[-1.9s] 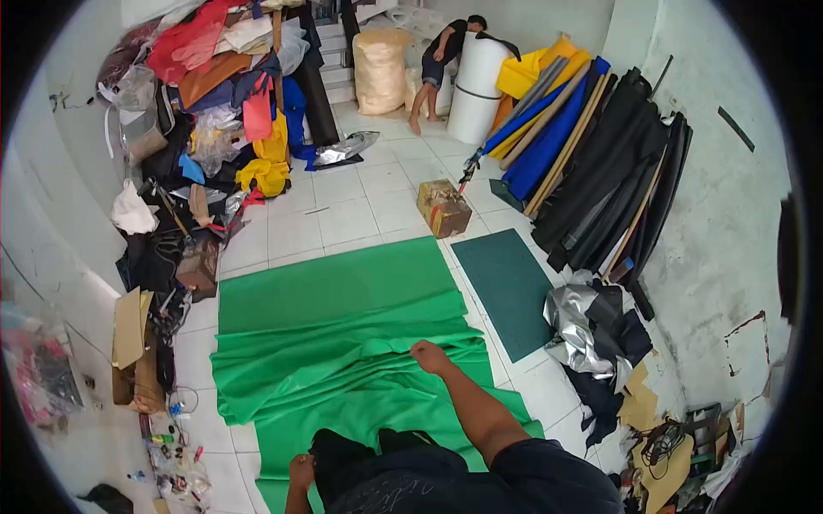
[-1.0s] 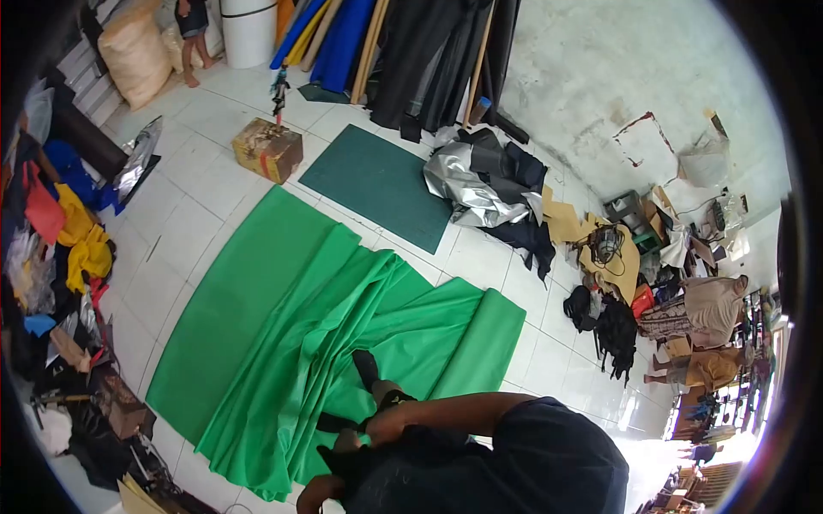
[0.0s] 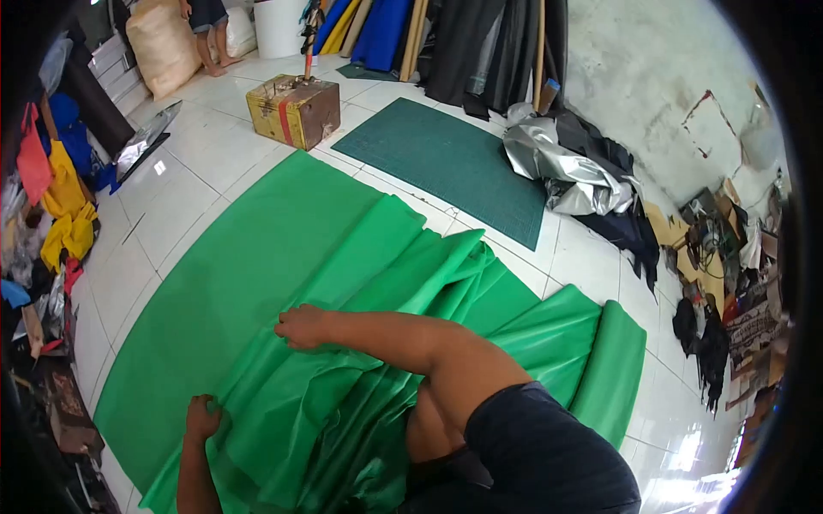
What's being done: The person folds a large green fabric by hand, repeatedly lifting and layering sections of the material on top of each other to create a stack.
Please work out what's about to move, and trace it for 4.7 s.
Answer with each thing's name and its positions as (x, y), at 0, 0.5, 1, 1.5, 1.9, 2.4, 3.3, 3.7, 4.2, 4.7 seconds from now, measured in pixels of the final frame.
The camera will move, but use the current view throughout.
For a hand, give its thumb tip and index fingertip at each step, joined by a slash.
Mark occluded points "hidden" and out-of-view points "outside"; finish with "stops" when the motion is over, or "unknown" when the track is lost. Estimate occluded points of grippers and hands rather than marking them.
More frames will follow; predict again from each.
large green fabric: (321, 360) (323, 375) (340, 384) (345, 378) (343, 374) (351, 372) (363, 373) (357, 376) (358, 378) (364, 376)
left hand: (216, 408)/(208, 398) (227, 432)/(215, 409) (229, 430)/(210, 400) (230, 429)/(212, 399) (229, 425)/(218, 394) (243, 432)/(225, 391) (256, 417)/(240, 392) (268, 443)/(268, 435) (274, 447)/(273, 441) (258, 441)/(263, 444)
right hand: (291, 347)/(283, 334) (330, 350)/(327, 345) (326, 361)/(326, 354) (326, 362)/(315, 348) (330, 366)/(311, 338) (351, 384)/(349, 362) (324, 360)/(326, 331) (336, 370)/(346, 354) (341, 376)/(349, 361) (339, 370)/(353, 353)

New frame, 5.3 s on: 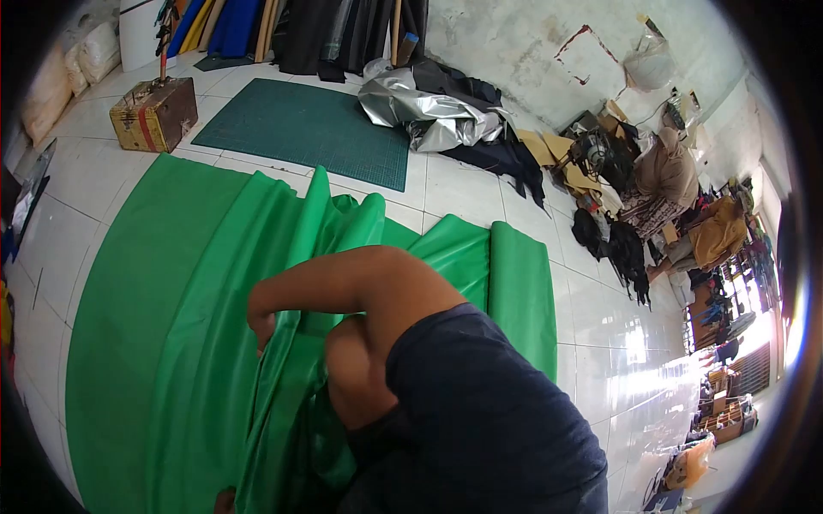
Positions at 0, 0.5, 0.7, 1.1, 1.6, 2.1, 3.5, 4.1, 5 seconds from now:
large green fabric: (251, 366) (205, 344) (194, 351) (174, 374) (171, 386) (178, 403) (249, 360) (249, 369) hidden
left hand: (230, 489)/(215, 482) (215, 501)/(189, 501) (227, 500)/(195, 494) (229, 503)/(198, 491) (220, 505)/outside (203, 499)/(180, 494) (213, 491)/(191, 485) (212, 491)/(194, 485) unknown
right hand: (265, 359)/(271, 337) (258, 352)/(258, 330) (259, 351)/(235, 329) (237, 333)/(210, 316) (272, 365)/(271, 343) (231, 343)/(197, 322) (236, 341)/(189, 319) (267, 358)/(268, 339) unknown

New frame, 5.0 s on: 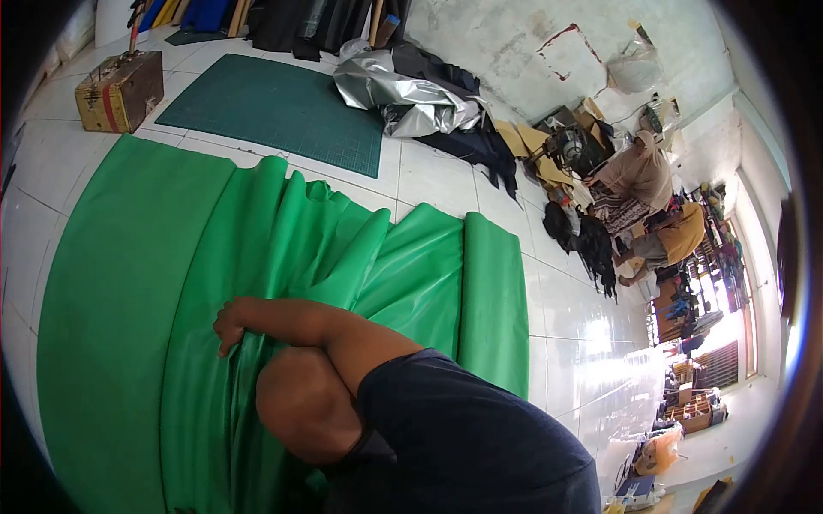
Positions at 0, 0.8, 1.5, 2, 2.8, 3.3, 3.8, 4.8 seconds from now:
large green fabric: hidden (210, 346) (172, 396) (135, 386) (158, 347) (202, 381) (163, 437) (151, 415)

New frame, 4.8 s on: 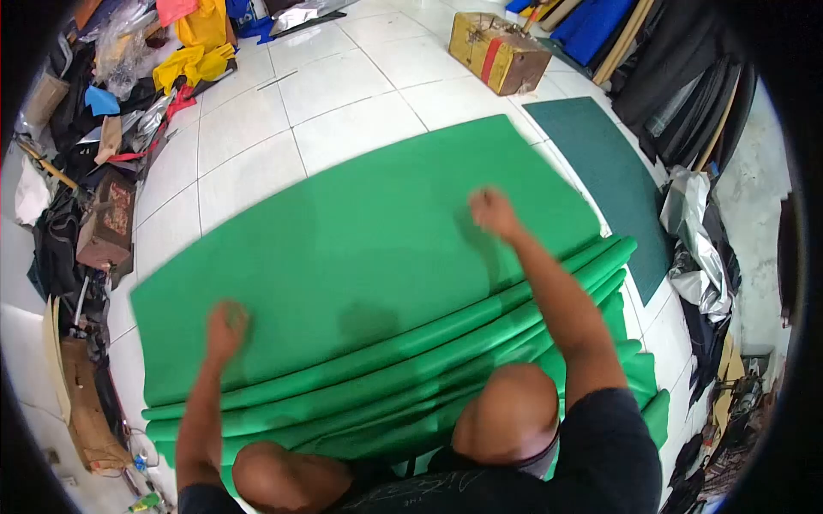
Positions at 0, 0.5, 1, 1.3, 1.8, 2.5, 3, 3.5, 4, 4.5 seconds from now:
large green fabric: (379, 302) (388, 289) (392, 295) (395, 292) (391, 315) (388, 309) (333, 330) (424, 310) (431, 313) (371, 274)
left hand: (234, 318)/(226, 302) (227, 365)/(233, 369) (231, 365)/(234, 371) (223, 360)/(229, 363) (123, 356)/(126, 356) (245, 370)/(227, 367) (213, 373)/(222, 373) (208, 370)/(219, 361) (193, 384)/(199, 375) (82, 300)/(86, 291)
right hand: (474, 198)/(481, 201) (504, 248)/(509, 258) (498, 254)/(512, 259) (503, 245)/(506, 253) (582, 177)/(576, 181) (511, 258)/(525, 260) (527, 242)/(517, 255) (534, 258)/(531, 270) (547, 245)/(538, 245) (603, 100)/(586, 105)

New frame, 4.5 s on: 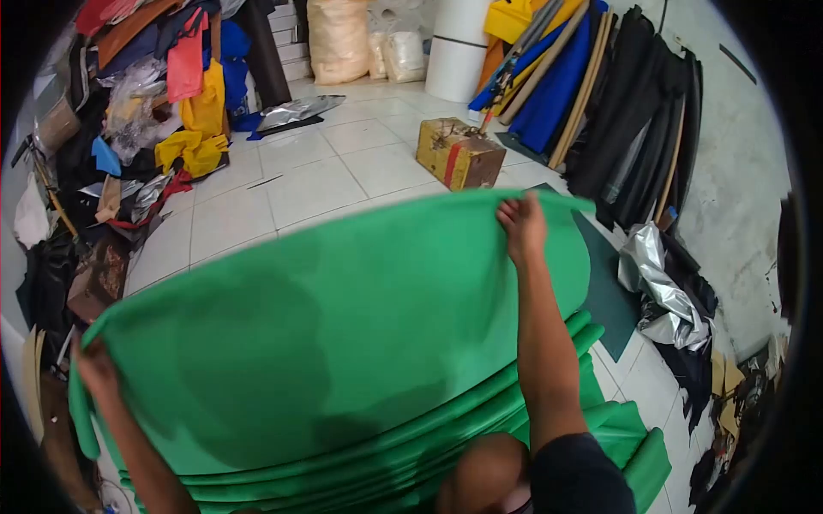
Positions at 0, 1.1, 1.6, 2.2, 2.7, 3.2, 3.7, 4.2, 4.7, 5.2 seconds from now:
large green fabric: (347, 353) (297, 392) (295, 396) (305, 383) (304, 383) (302, 363) (287, 397) (289, 408) (327, 385) (346, 376)
left hand: (82, 342)/(86, 335) (195, 438)/(204, 438) (176, 429)/(182, 428) (159, 328)/(164, 325) (223, 445)/(213, 449) (216, 417)/(218, 423) (200, 404)/(206, 406) (97, 388)/(103, 389) (258, 416)/(238, 399) (214, 410)/(215, 420)
right hand: (532, 194)/(518, 202) (477, 331)/(482, 338) (493, 309)/(489, 311) (436, 224)/(430, 226) (474, 350)/(480, 345) (469, 324)/(466, 328) (470, 317)/(466, 320) (557, 235)/(551, 238) (428, 340)/(433, 338) (449, 314)/(452, 319)

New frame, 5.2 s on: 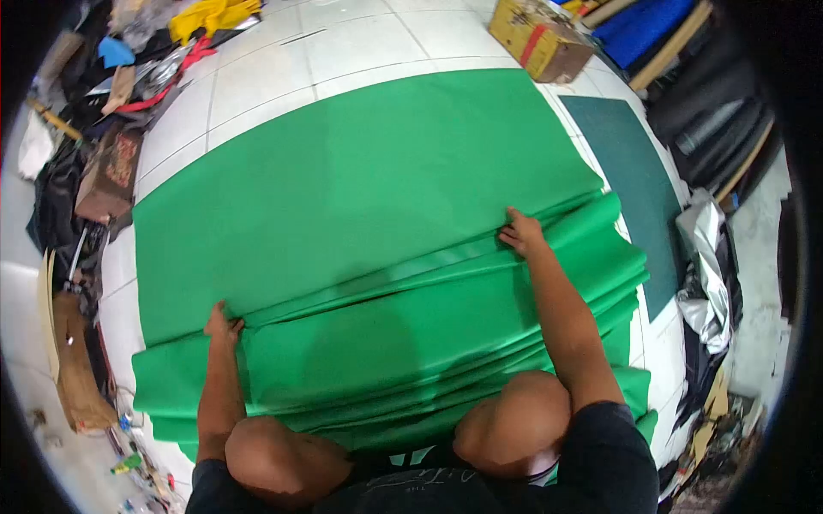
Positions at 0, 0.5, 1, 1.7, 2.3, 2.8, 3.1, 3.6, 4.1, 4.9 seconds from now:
large green fabric: (379, 263) (392, 251) (348, 263) (293, 300) (328, 283) (362, 295) (393, 288) (411, 311) (403, 254) (400, 276)
left hand: (222, 300)/(224, 310) (219, 302)/(221, 313) (224, 311)/(223, 311) (149, 308)/(152, 303) (155, 220)/(153, 214) (223, 358)/(206, 363) (203, 339)/(212, 343) (153, 343)/(159, 339) (78, 221)/(86, 208) (256, 323)/(245, 329)
right hand: (512, 210)/(512, 216) (515, 185)/(510, 188) (520, 202)/(512, 201) (563, 181)/(556, 178) (516, 102)/(510, 102) (531, 265)/(551, 261) (542, 249)/(545, 257) (597, 225)/(586, 227) (598, 58)/(581, 57) (492, 265)/(505, 263)

